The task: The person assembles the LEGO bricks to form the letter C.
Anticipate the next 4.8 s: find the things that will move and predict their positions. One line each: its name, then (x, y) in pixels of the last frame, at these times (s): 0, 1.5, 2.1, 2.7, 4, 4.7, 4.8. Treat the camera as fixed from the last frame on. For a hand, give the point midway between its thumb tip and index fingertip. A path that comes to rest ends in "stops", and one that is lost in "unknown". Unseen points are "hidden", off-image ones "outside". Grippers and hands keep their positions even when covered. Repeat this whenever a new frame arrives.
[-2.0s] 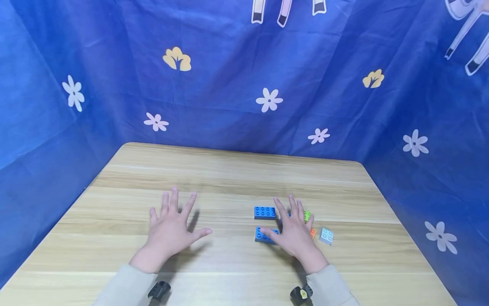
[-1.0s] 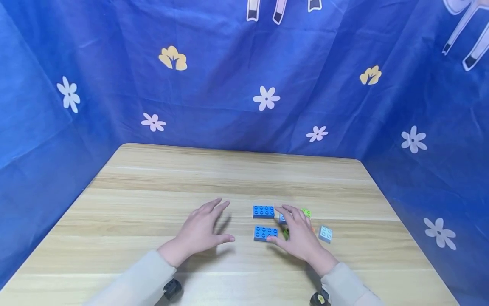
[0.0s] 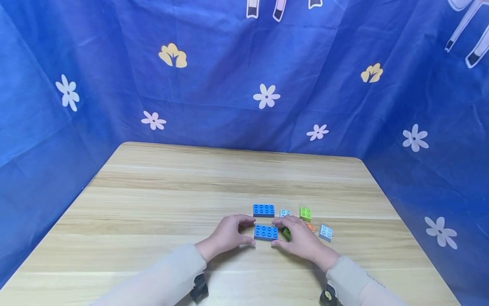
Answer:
long blue 2x4 brick: (266, 232) (245, 229) (233, 232) stops
left hand: (242, 232) (224, 230) (211, 234) stops
right hand: (259, 234) (240, 230) (227, 234) (226, 236) (265, 225) (284, 243) (285, 245)

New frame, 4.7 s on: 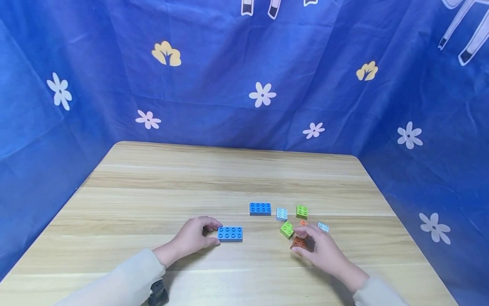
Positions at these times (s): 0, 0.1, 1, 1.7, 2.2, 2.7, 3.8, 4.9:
brown 2x2 brick: (299, 243) (299, 243) (299, 245) (276, 232) (258, 231) (248, 231) (243, 231) (242, 231)
right hand: (281, 242) (282, 243) (287, 250) (265, 235) (245, 234) (235, 232) (230, 233) (239, 231)

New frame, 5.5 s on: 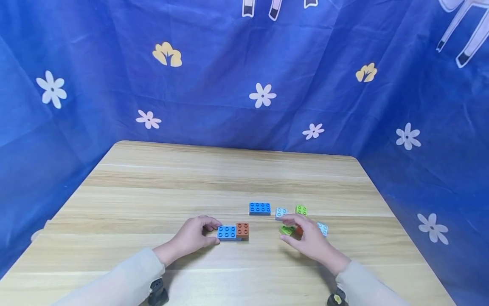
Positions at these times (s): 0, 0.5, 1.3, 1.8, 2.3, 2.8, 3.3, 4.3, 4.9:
light blue 2x2 brick: (323, 229) (323, 229) (323, 229) (321, 230) (322, 217) (301, 208) (273, 206) (227, 218) (218, 227)
right hand: (268, 229) (293, 226) (307, 231) (310, 233) (311, 220) (290, 211) (261, 210) (215, 222) (206, 231)

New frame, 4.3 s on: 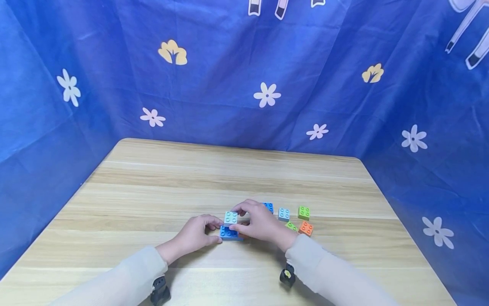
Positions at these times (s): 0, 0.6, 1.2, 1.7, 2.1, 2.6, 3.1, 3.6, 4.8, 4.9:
light blue 2x2 brick: (231, 218) (222, 227) stops
right hand: (217, 221) (209, 231) (207, 231) (207, 233) (207, 232) (207, 231) (218, 226) (241, 226) (294, 230) (295, 230)

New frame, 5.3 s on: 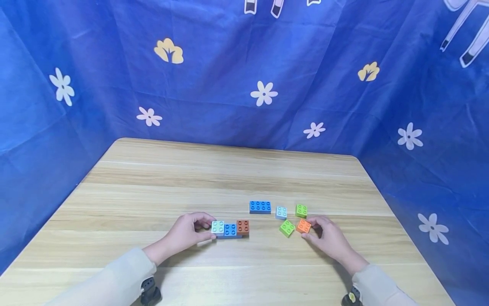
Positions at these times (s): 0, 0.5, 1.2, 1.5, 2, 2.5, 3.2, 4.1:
orange 2x2 brick: (303, 226) (306, 218) (278, 213) (264, 213) (243, 216) (225, 220) (217, 223) (217, 225)
right hand: (293, 230) (295, 222) (267, 215) (252, 215) (231, 217) (213, 222) (205, 226) (205, 227)

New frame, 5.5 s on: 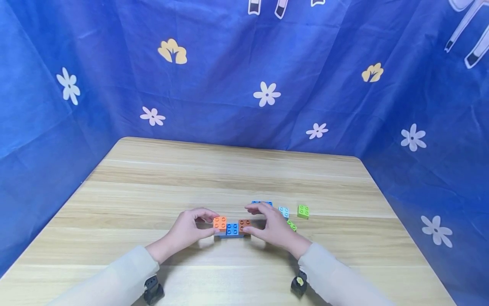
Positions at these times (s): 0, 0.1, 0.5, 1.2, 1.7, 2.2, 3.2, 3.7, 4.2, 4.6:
lime green 2x2 brick: (292, 224) (292, 224) (292, 224) (289, 227) (288, 227) (274, 216) (227, 218) (219, 219) stops
right hand: (231, 219) (237, 219) (260, 220) (275, 230) (275, 230) (260, 217) (213, 219) (206, 222) stops

